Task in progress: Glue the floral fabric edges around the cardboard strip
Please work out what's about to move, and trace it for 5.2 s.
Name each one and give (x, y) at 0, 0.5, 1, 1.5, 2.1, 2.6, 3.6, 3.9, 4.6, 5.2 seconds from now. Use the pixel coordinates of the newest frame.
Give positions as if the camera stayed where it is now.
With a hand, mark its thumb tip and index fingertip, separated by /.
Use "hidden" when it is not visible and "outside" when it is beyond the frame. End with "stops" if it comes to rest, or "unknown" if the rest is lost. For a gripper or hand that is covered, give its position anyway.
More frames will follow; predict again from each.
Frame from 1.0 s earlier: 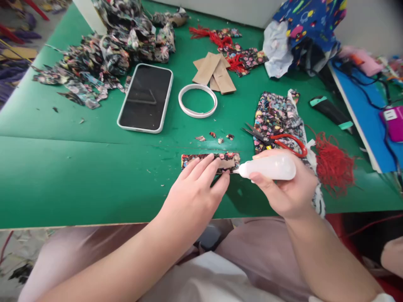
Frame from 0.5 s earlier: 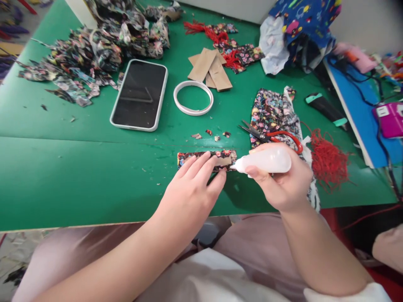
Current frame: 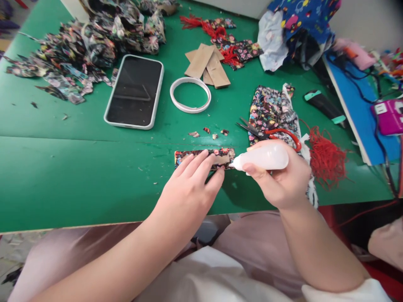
white glue bottle: (263, 158) (261, 153) (265, 147) (259, 138) (261, 143) (262, 155) (262, 153) (259, 148) (262, 138) (258, 144)
right hand: (240, 167)/(250, 157) (240, 161)/(250, 155) (244, 154)/(253, 146) (240, 146)/(250, 134) (239, 152)/(251, 143) (240, 164)/(249, 159) (241, 161)/(250, 156) (239, 158)/(248, 152) (241, 146)/(252, 134) (238, 153)/(248, 146)

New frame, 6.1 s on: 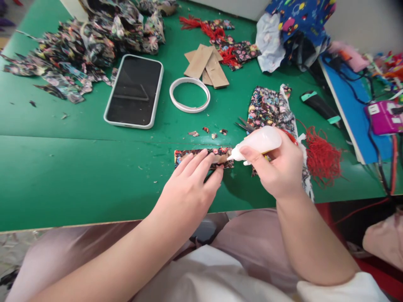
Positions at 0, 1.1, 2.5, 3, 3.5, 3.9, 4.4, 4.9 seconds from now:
white glue bottle: (258, 143) (259, 150) (268, 139) (260, 140) (352, 137) (376, 115) (370, 117) hidden
floral fabric-covered cardboard strip: (204, 159) (203, 158) (207, 158) (209, 161) (208, 143) (221, 178) (223, 183) (222, 180)
left hand: (216, 183)/(222, 168) (215, 184)/(223, 167) (213, 171)/(220, 157) (216, 168)/(211, 153) (221, 155)/(210, 148) (249, 169)/(235, 151) (246, 177)/(233, 165) (245, 174)/(234, 160)
right hand: (239, 151)/(249, 143) (238, 160)/(248, 153) (248, 148)/(255, 134) (240, 154)/(247, 138) (338, 142)/(335, 123) unknown

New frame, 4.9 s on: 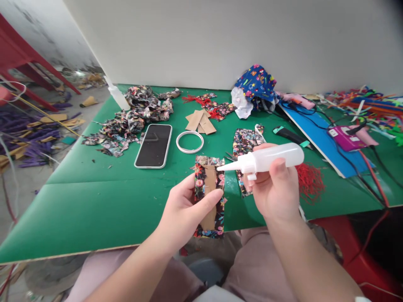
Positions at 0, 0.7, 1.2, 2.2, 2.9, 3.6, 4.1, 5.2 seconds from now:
white glue bottle: (269, 159) (263, 159) (256, 168) (257, 177) (260, 151) (228, 164) stops
floral fabric-covered cardboard strip: (209, 197) (209, 194) (211, 191) (213, 193) (202, 189) (202, 196) (201, 190) (195, 183)
left hand: (220, 191)/(217, 184) (220, 188)/(216, 181) (220, 188)/(217, 182) (221, 189)/(220, 183) (211, 181)/(208, 171) (211, 185)/(207, 171) (213, 178)/(208, 172) (202, 173)/(199, 166)
right hand: (279, 157)/(259, 151) (266, 159)/(254, 151) (251, 173)/(247, 156) (245, 183)/(247, 163) (256, 157)/(254, 140) (228, 177)/(234, 145) (226, 198)/(238, 208) (234, 195)/(239, 202)

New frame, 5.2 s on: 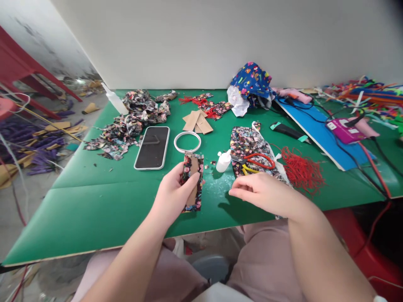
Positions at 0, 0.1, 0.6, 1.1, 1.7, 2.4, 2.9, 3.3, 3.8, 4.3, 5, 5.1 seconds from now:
floral fabric-covered cardboard strip: (192, 182) (189, 177) (194, 185) (195, 190) (168, 175) (198, 190) (212, 202) (209, 206) (205, 212) (205, 205) (210, 213) (210, 211)
left hand: (199, 171)/(195, 165) (199, 170)/(197, 163) (204, 175)/(203, 170) (205, 181)/(205, 172) (175, 163)/(173, 157) (204, 184)/(202, 176) (222, 198)/(223, 190) (223, 195)/(223, 188) (220, 199)/(221, 192) (218, 198)/(219, 197) (224, 205)/(227, 206) (222, 202)/(226, 202)
right hand: (231, 192)/(237, 199) (226, 192)/(223, 190) (215, 186)/(210, 172) (205, 187)/(208, 154) (210, 198)/(211, 201) (229, 179)/(217, 185) (253, 183)/(209, 169) (251, 179)/(207, 169) (228, 222)/(208, 175) (238, 177)/(221, 169) (219, 182)/(236, 195) (220, 182)/(235, 195)

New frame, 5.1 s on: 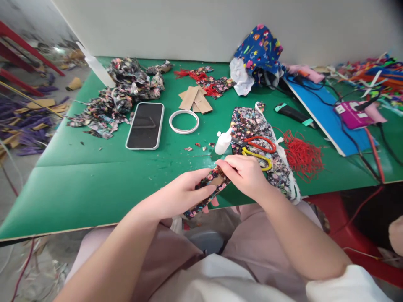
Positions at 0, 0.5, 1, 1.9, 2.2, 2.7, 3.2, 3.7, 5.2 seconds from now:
floral fabric-covered cardboard strip: (207, 192) (190, 179) (191, 177) (195, 178) (192, 180) stops
left hand: (219, 183)/(224, 183) (197, 185)/(199, 173) (198, 185)/(201, 174) (194, 188)/(199, 178) (193, 190)/(198, 181) (197, 191)/(203, 182) (198, 191)/(205, 182) stops
right hand: (218, 163)/(233, 177) (224, 160)/(233, 173) (219, 164)/(230, 177) (218, 168)/(209, 166) (220, 165)/(211, 165) (217, 171)/(209, 171) (217, 173)/(208, 172) (211, 181)/(211, 174) (208, 176)/(208, 178)

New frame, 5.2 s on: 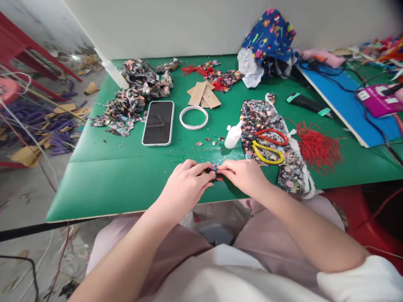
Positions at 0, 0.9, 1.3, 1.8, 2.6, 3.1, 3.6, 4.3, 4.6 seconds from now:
left hand: (212, 182)/(217, 175) (212, 182)/(215, 177) (211, 181)/(214, 176) (210, 182)/(214, 175) (210, 180)/(216, 173) (210, 181)/(216, 172) (212, 180)/(217, 172) (214, 179)/(218, 167) (213, 179)/(217, 167)
right hand: (219, 169)/(219, 171) (220, 176)/(220, 177) (220, 175)/(220, 178) (225, 163)/(222, 164) unknown

